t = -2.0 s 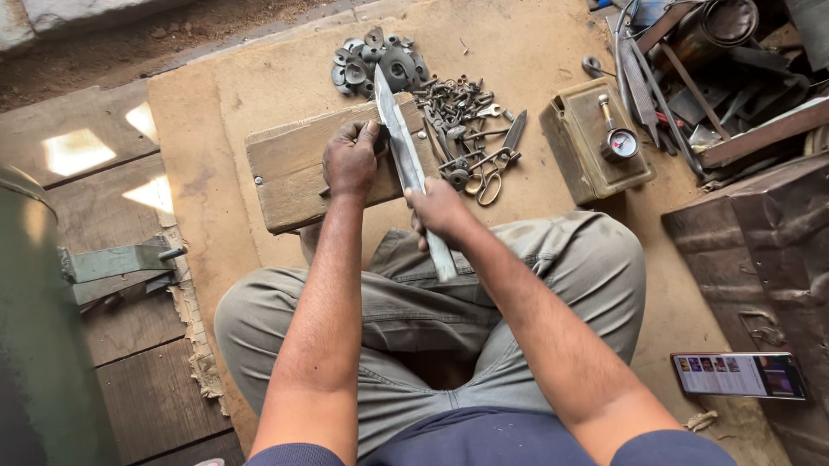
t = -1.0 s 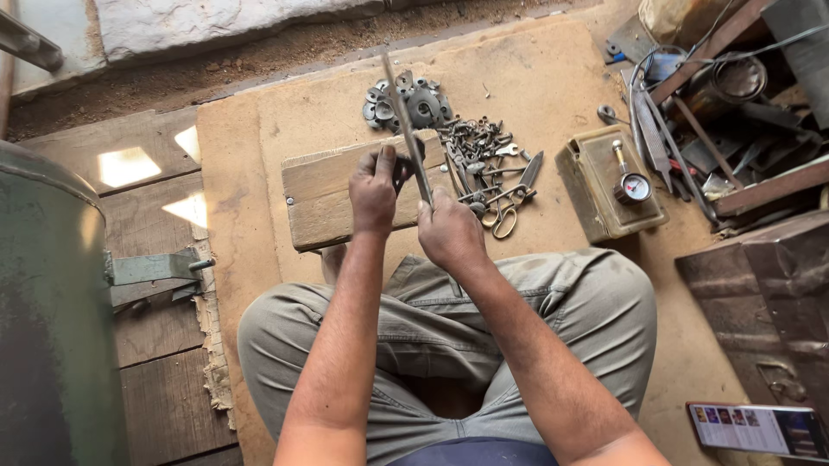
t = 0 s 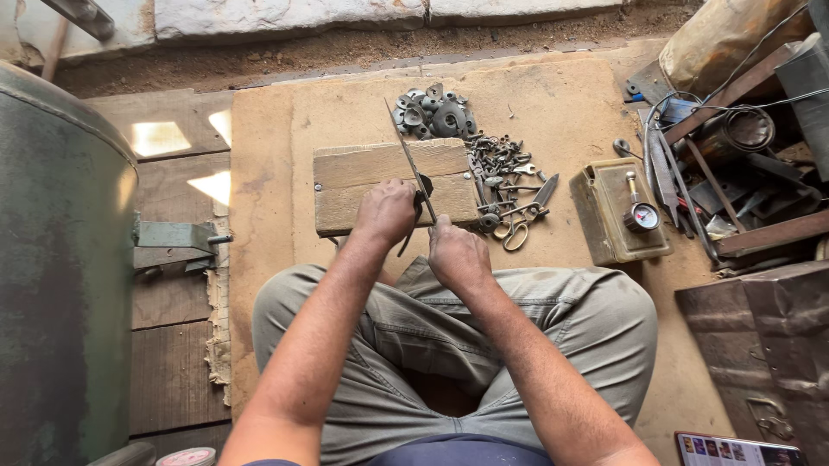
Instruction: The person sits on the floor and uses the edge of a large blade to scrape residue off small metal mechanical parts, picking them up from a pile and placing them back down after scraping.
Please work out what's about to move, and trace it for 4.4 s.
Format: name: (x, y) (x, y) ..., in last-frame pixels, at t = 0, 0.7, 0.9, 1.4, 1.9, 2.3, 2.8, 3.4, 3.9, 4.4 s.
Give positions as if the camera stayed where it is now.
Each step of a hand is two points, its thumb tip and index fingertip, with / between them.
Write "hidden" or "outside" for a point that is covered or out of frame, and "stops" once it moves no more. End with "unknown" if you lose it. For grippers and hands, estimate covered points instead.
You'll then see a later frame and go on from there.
large pointed metal blade: (425, 197) (439, 239) (436, 230) (431, 210) (421, 199) (419, 201) (406, 199) (410, 199) (422, 186) (414, 182)
dark metal part with bent rod: (420, 194) (414, 204) (415, 199) (411, 196) (410, 206) (410, 205) (398, 201) (404, 202) (409, 180) (409, 182)
left hand: (404, 195)/(404, 199) (407, 208)/(396, 211) (403, 205)/(400, 208) (397, 201)/(395, 206) (398, 210)/(397, 209) (408, 211)/(396, 212) (384, 210)/(386, 210) (381, 214)/(388, 209) (396, 183)/(402, 182) (397, 189)/(398, 192)
right hand: (434, 229)/(443, 234) (447, 266)/(461, 268) (445, 261)/(458, 262) (433, 226)/(445, 232) (425, 215)/(430, 220) (422, 221)/(431, 226) (411, 218)/(424, 222) (416, 225)/(429, 227) (423, 198)/(434, 203) (421, 206)/(436, 209)

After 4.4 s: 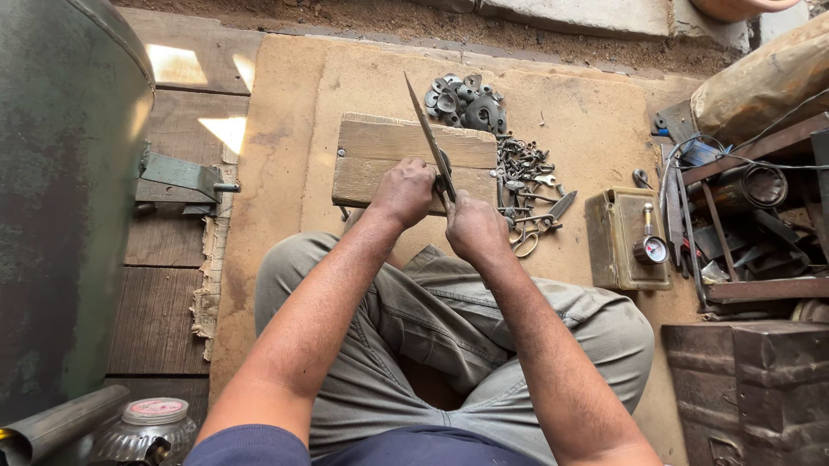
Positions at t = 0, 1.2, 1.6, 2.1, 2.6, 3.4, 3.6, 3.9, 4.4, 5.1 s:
large pointed metal blade: (446, 179) (454, 201) (443, 184) (445, 180) (452, 226) (445, 196) (442, 194) (443, 192) (465, 189) (458, 168)
dark metal part with bent rod: (439, 177) (437, 189) (436, 199) (432, 191) (432, 190) (426, 189) (424, 188) (424, 185) (440, 173) (436, 162)
left hand: (425, 182)/(425, 185) (421, 190)/(424, 189) (427, 194)/(427, 197) (417, 190)/(420, 190) (420, 189)/(417, 192) (418, 190)/(414, 192) (416, 193)/(420, 182) (419, 189)/(416, 182) (441, 177)/(442, 180) (427, 157)/(430, 172)
right hand: (448, 205)/(461, 211) (454, 219)/(465, 233) (442, 200)/(450, 210) (442, 204)/(448, 218) (454, 250)/(463, 261) (442, 213)/(450, 228) (438, 211)/(446, 228) (435, 216)/(439, 221) (455, 206)/(449, 215) (452, 211)/(448, 220)

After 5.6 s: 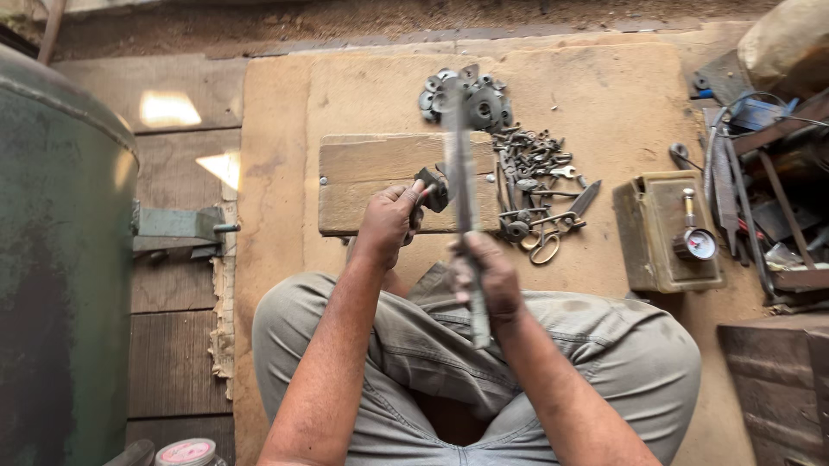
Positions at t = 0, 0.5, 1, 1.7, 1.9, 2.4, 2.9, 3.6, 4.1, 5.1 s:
large pointed metal blade: (465, 207) (507, 165) (484, 185) (472, 182) (464, 184) (463, 202) (474, 193) (476, 191) (480, 192) (479, 205)
dark metal part with bent rod: (431, 189) (437, 184) (440, 191) (445, 195) (438, 191) (431, 192) (436, 190) (439, 203) (441, 203) (431, 206)
left hand: (416, 182)/(422, 201) (432, 190)/(430, 182) (431, 195)/(429, 188) (431, 192)/(433, 185) (429, 191)/(428, 190) (426, 198)/(423, 191) (445, 205)/(430, 187) (437, 214)/(424, 194) (440, 223)/(440, 179) (421, 180)/(426, 178)
right hand: (473, 233)/(452, 250) (484, 223)/(478, 217) (474, 228)/(464, 228) (468, 234)/(464, 232) (462, 236)/(458, 238) (462, 235)/(457, 234) (468, 229)/(465, 230) (472, 228)/(466, 229) (474, 228)/(469, 228) (473, 238)/(467, 239)

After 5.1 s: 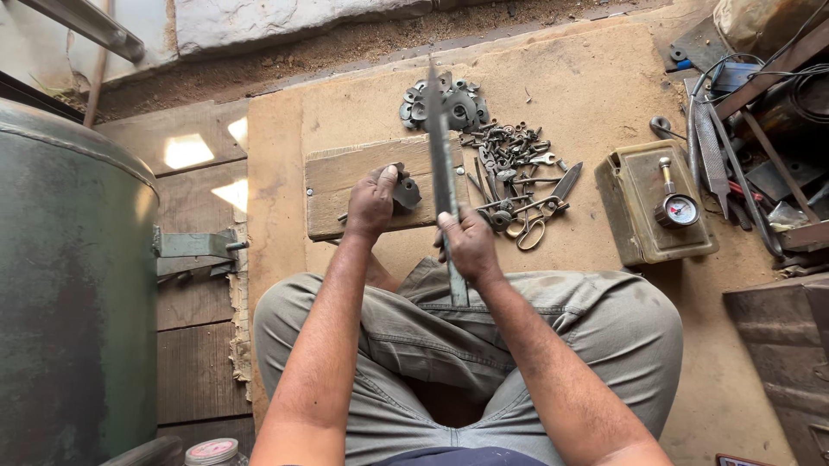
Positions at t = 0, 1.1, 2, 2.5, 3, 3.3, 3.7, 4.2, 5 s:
large pointed metal blade: (444, 183) (419, 179) (414, 190) (445, 249) (414, 189) (421, 176) (413, 188) (415, 191) (406, 190)
left hand: (391, 168)/(399, 167) (404, 184)/(403, 183) (406, 184)/(401, 187) (406, 183)/(402, 185) (408, 186)/(400, 193) (407, 185)/(401, 191) (410, 184)/(405, 189) (412, 188)/(402, 175) (404, 204)/(393, 197)
right hand: (443, 213)/(439, 216) (424, 209)/(432, 174) (425, 219)/(424, 168) (456, 282)/(453, 227) (427, 207)/(412, 158) (437, 205)/(431, 156) (426, 213)/(413, 167) (427, 217)/(423, 170) (424, 214)/(410, 167)

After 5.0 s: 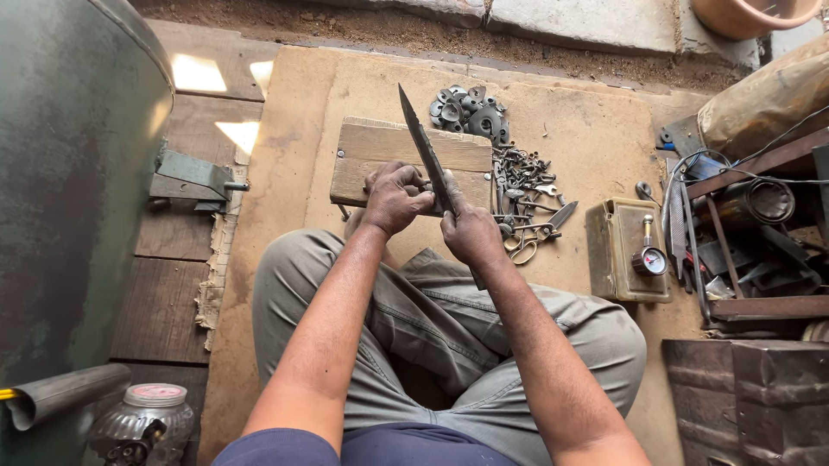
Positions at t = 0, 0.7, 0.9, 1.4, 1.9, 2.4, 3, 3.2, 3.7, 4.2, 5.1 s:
large pointed metal blade: (439, 186) (434, 175) (444, 192) (462, 223) (452, 178) (445, 192) (494, 233) (460, 204) (477, 173) (454, 145) (509, 145)
dark metal part with bent rod: (429, 197) (429, 196) (431, 196) (435, 195) (435, 193) (433, 192) (435, 190) (438, 191) stops
left hand: (428, 199)/(419, 190) (427, 199)/(418, 192) (425, 198)/(418, 192) (425, 202)/(417, 195) (425, 199)/(416, 194) (426, 197)/(421, 191) (425, 197)/(419, 193) (427, 198)/(421, 194) (431, 199)/(427, 195) (433, 199)/(429, 182) (444, 196)/(447, 171)
right hand: (447, 214)/(451, 166) (447, 208)/(440, 161) (461, 224)/(450, 180) (485, 259)/(465, 213) (474, 217)/(463, 173) (462, 220)/(446, 184) (516, 247)/(483, 218) (482, 225)/(457, 196) (487, 208)/(487, 194) (446, 176)/(461, 170) (478, 173)/(486, 170)

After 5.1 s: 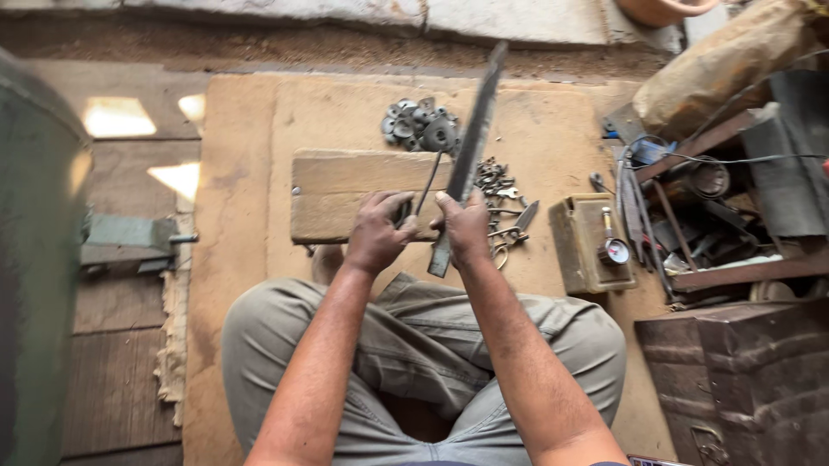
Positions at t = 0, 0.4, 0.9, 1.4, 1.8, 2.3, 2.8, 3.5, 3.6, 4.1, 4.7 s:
large pointed metal blade: (466, 158) (430, 161) (430, 165) (452, 153) (455, 146) (454, 138) (426, 143) (433, 152) (429, 149) (419, 160) (424, 162)
left hand: (410, 220)/(409, 194) (408, 217)/(409, 193) (393, 204)/(397, 192) (403, 206)/(403, 192) (397, 202)/(401, 189) (389, 195)/(395, 194) (388, 195)/(392, 185) (398, 225)/(391, 152) (398, 226)/(399, 158) (405, 230)/(381, 194) (402, 214)/(400, 184)
right hand: (439, 190)/(447, 185) (425, 206)/(423, 197) (426, 206)/(426, 199) (425, 197)/(440, 197) (424, 189)/(432, 183) (433, 186)/(435, 181) (406, 205)/(419, 199) (417, 205)/(420, 199) (418, 205)/(420, 198) (412, 208)/(414, 200) (412, 185)/(416, 183)

